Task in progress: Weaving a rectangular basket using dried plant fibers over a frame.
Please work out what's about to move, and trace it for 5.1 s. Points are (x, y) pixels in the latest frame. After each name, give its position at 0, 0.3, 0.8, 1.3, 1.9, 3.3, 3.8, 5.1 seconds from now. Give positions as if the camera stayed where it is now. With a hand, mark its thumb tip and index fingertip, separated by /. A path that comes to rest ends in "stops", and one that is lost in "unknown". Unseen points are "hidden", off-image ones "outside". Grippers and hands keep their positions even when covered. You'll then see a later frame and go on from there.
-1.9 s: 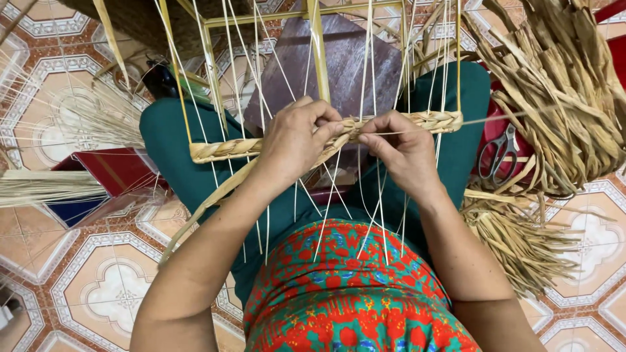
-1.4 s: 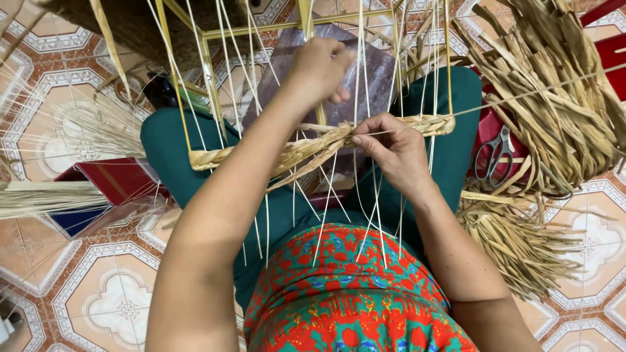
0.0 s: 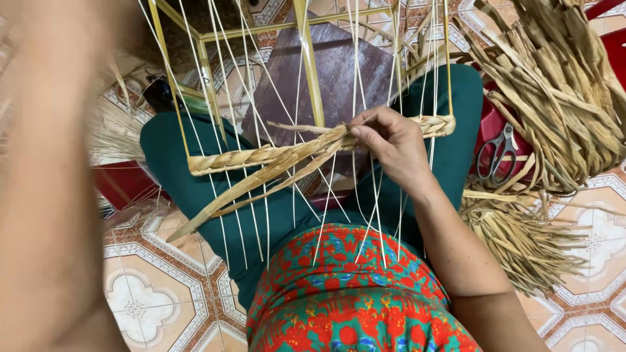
wide pale dried fiber strand: (245, 186) (208, 209) (215, 197) (206, 186) (207, 187) (253, 161) (174, 200) (261, 203)
narrow brown dried fiber strand: (279, 186) (332, 134) (205, 220) (205, 220) (227, 211) (283, 100) (322, 105) (224, 131)
right hand: (355, 128)/(355, 126) (352, 126)/(353, 125) (365, 140)/(365, 137) (361, 144)/(362, 141) (336, 107)/(340, 108) (318, 128)/(324, 124) (328, 113)/(336, 94) (333, 109)/(322, 89)

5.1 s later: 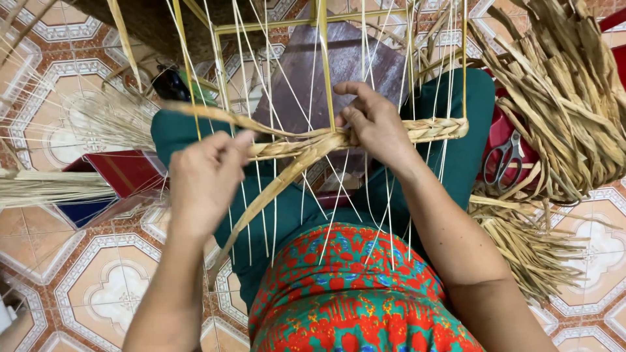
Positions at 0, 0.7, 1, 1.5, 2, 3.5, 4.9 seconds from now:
wide pale dried fiber strand: (269, 196) (139, 106) (222, 58) (319, 56) (302, 122) (143, 109) (147, 217)
narrow brown dried fiber strand: (240, 121) (184, 128) (205, 127) (206, 133) (189, 142) (256, 55) (221, 141)
left hand: (255, 133)/(247, 148) (299, 134)/(293, 113) (316, 131)/(310, 129) (319, 102)/(317, 110) (298, 135)/(291, 96) (301, 114)/(297, 118) (293, 156)/(292, 136)
right hand: (347, 107)/(337, 87) (317, 132)/(321, 122) (323, 121)/(327, 111) (337, 112)/(331, 101) (325, 127)/(324, 122) (310, 127)/(315, 115) (314, 112)/(310, 101)

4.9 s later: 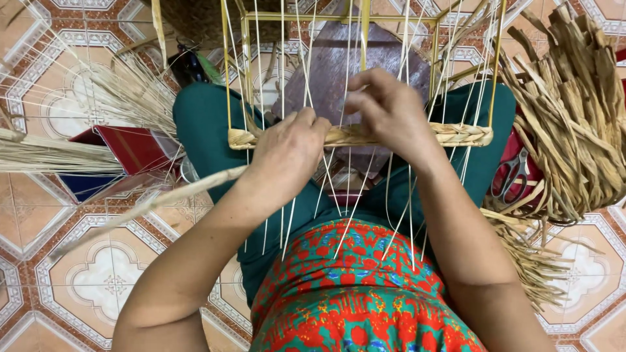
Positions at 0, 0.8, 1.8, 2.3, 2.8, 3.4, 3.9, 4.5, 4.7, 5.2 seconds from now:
wide pale dried fiber strand: (171, 196) (332, 65) (310, 144) (190, 131) (287, 130) (326, 55) (298, 135) (256, 159) (231, 160) (231, 160)
narrow brown dried fiber strand: (252, 127) (296, 136) (272, 133) (216, 163) (112, 135) (157, 134) (161, 174) (239, 143) (222, 142) (222, 142)
left hand: (321, 149)/(322, 129) (317, 88)/(317, 86) (296, 172)/(287, 150) (305, 173)/(297, 146) (270, 140)/(259, 125) (308, 110)/(305, 120) (292, 120)/(293, 102) (238, 150)/(237, 147) (190, 162)/(191, 156) (176, 154)/(173, 145)
right hand: (347, 108)/(343, 97) (334, 110)/(335, 105) (321, 112)/(324, 109) (323, 110)/(326, 101) (308, 134)/(303, 123) (314, 115)/(320, 113) (304, 120)/(311, 125) (307, 109)/(309, 103) (501, 60)/(491, 56) (542, 135)/(547, 133)

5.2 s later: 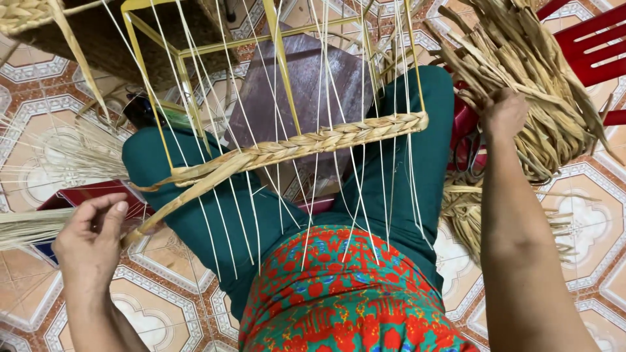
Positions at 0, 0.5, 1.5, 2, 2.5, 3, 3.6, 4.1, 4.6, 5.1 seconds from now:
wide pale dried fiber strand: (186, 198) (186, 198) (186, 198) (152, 210) (145, 220) (146, 225) (127, 212) (133, 238) (253, 156) (156, 226)
narrow brown dried fiber strand: (166, 182) (166, 182) (166, 182) (142, 180) (148, 179) (136, 158) (124, 154) (122, 144) (147, 145) (122, 144)
long tan dried fiber strand: (489, 73) (478, 39) (246, 167) (105, 244) (125, 231) (117, 249) (75, 192) (99, 131) (160, 100) (124, 98)
left hand: (122, 206)/(118, 197) (164, 187)/(157, 169) outside (213, 154)/(212, 146) (237, 160)/(233, 148) (220, 165)/(219, 154) (208, 175)/(197, 160) (191, 158)/(184, 152) (200, 140)/(203, 145) (170, 155)/(169, 138)
right hand: (488, 99)/(492, 96) (514, 92)/(509, 88) (244, 131)/(235, 121) (246, 152)/(249, 147) (254, 168)/(255, 160) (229, 131)/(227, 126) (217, 159)/(213, 141) (209, 156)/(218, 144) (219, 137)/(221, 130) (218, 140)/(219, 144)

